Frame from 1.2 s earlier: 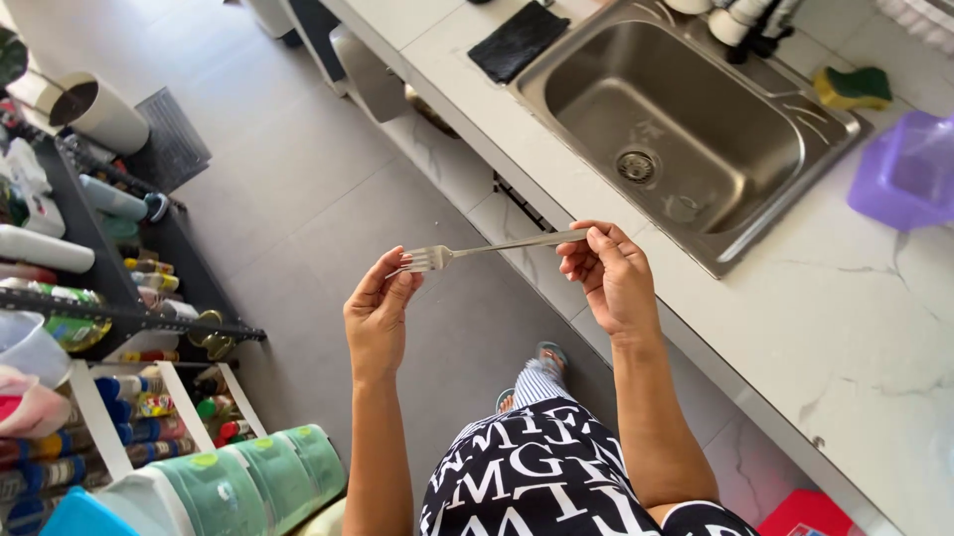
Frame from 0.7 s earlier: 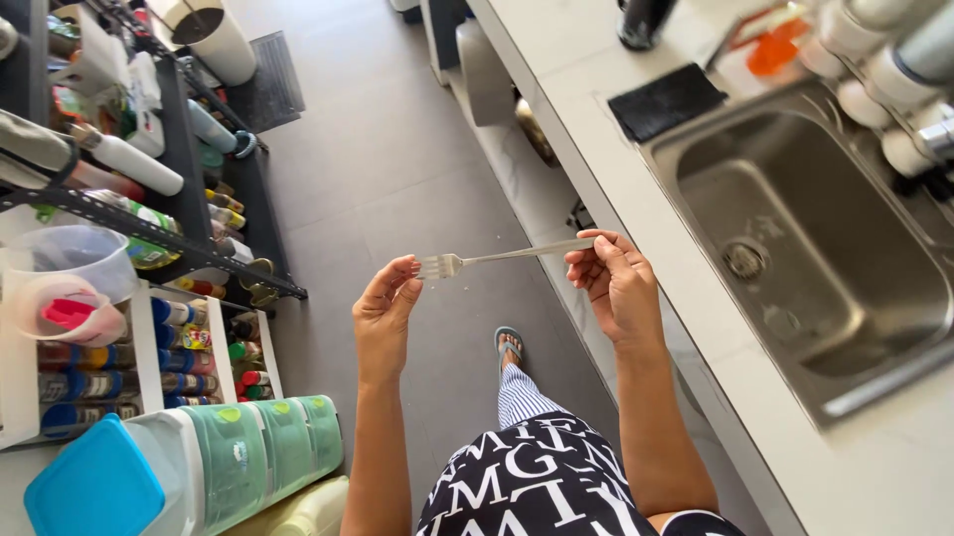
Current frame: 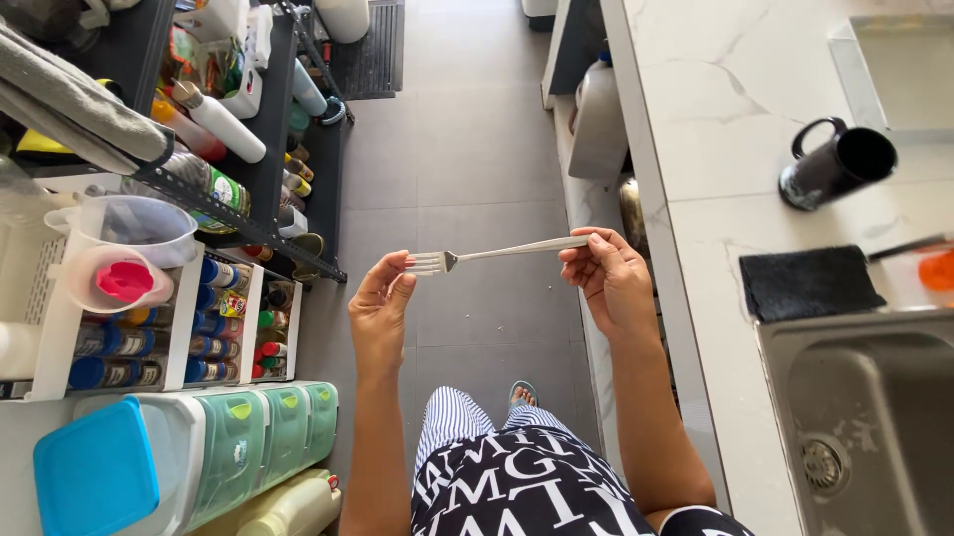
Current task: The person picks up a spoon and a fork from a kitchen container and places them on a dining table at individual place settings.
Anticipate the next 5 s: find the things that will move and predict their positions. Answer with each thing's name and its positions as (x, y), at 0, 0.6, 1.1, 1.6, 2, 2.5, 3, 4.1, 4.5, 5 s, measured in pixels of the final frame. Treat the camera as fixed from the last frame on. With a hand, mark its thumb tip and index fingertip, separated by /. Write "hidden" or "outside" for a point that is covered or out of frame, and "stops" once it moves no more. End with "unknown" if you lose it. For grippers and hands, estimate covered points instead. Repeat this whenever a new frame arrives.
silver fork: (496, 253) (390, 120) (324, 52) outside outside outside outside outside outside outside
left hand: (413, 276)/(404, 253) (313, 136)/(309, 118) (252, 68)/(251, 54) outside outside outside outside outside outside outside
right hand: (598, 235)/(578, 233) (478, 108)/(463, 106) (406, 40)/(391, 39) outside outside outside outside outside outside outside

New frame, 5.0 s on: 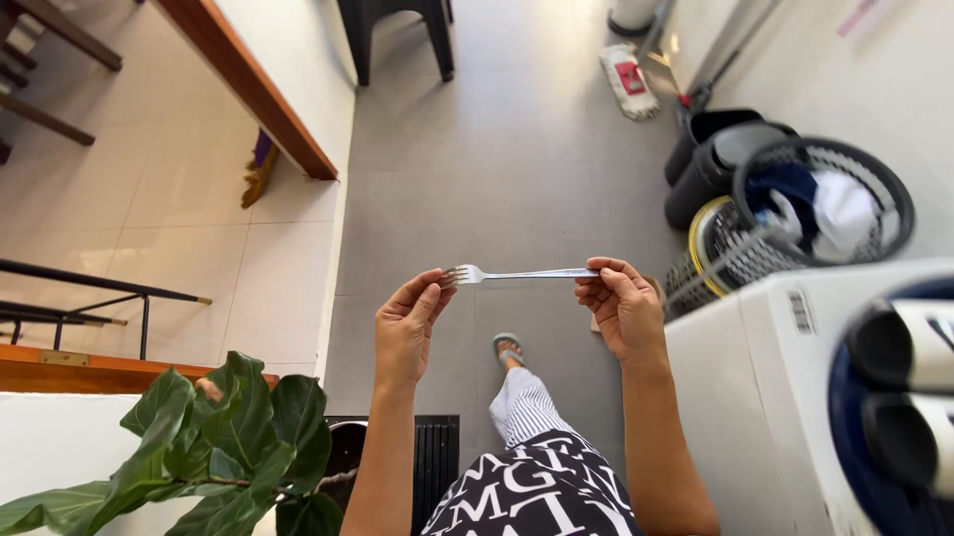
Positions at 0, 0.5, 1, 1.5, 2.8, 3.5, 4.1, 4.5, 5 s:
silver fork: (519, 274) (385, 118) (234, 72) (85, 65) outside outside outside outside outside
left hand: (432, 286)/(438, 274) (319, 145)/(317, 137) (175, 110)/(176, 105) (24, 102)/(21, 97) outside outside outside outside outside
right hand: (609, 270)/(594, 264) (458, 89)/(448, 90) (290, 32)/(280, 36) (145, 27)/(133, 31) outside outside outside outside outside

